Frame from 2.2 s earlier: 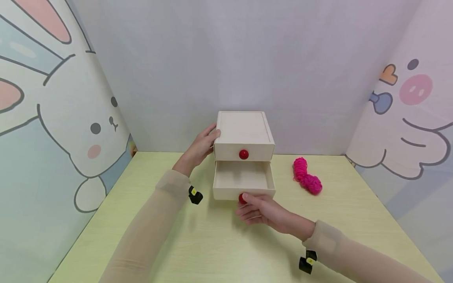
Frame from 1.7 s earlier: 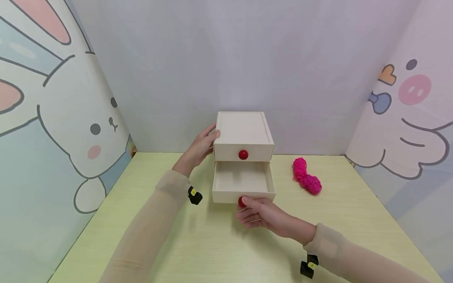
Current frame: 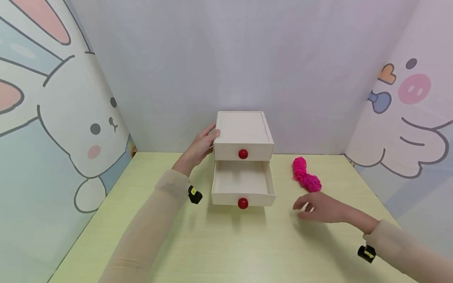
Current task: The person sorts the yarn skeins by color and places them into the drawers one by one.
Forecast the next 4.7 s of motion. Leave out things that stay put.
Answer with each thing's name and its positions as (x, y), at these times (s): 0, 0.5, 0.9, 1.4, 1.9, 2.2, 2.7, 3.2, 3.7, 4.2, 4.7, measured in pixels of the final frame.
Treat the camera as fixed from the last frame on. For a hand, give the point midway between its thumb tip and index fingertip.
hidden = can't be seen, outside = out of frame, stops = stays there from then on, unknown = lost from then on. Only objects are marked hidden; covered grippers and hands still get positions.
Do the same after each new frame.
pink yarn skein: (311, 183) (311, 183) (309, 182) (308, 183) (304, 188) (297, 185) (280, 167) (255, 172) (233, 179) (226, 182) (225, 184)
right hand: (298, 216) (310, 188) (309, 186) (308, 188) (303, 193) (296, 191) (277, 173) (250, 177) (230, 182) (223, 184) (220, 190)

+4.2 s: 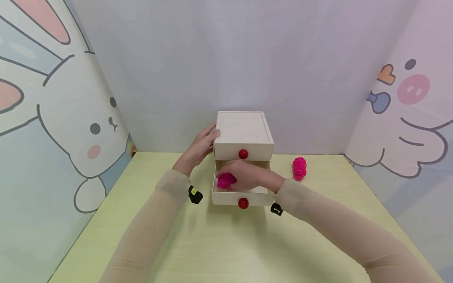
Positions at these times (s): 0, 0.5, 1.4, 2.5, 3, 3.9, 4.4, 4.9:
pink yarn skein: (299, 168) (299, 168) (299, 168) (299, 168) (300, 167) (299, 174) (296, 179) (296, 181)
right hand: (223, 184) (220, 190) (243, 177) (307, 162) (301, 168) (298, 176) (296, 181) (296, 184)

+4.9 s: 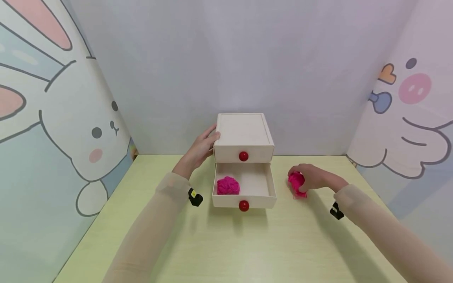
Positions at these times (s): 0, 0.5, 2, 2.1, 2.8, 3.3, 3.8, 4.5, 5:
pink yarn skein: (297, 182) (294, 174) (251, 185) stops
right hand: (297, 185) (292, 179) (249, 192) (248, 193) (251, 191) (267, 174) (283, 182) (271, 218) (257, 220)

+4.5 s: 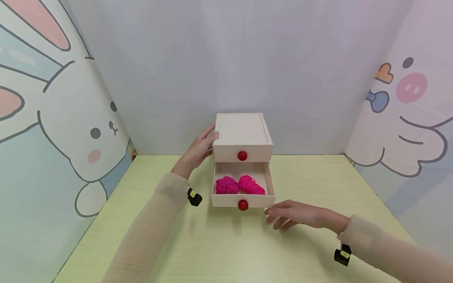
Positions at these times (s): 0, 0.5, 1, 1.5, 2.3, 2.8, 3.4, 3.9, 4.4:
white drawer with red knob: (243, 200) (243, 200) (243, 200) (242, 200) (242, 185) (242, 175) (242, 169) stops
right hand: (270, 217) (256, 219) (244, 212) (240, 209) (240, 192) (239, 180) (239, 174) (239, 173) (250, 178)

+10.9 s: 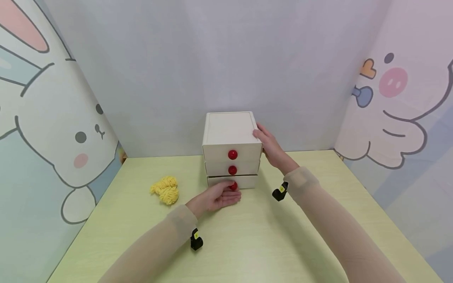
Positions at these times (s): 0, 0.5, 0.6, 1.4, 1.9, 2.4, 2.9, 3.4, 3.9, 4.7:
white drawer with red knob: (232, 183) (233, 188) (232, 188) (233, 193) (233, 198) (233, 198) (235, 204) (235, 207) stops
left hand: (236, 188) (236, 193) (236, 194) (237, 201) (237, 205) (236, 204) (239, 211) (240, 215) (239, 218) (226, 223)

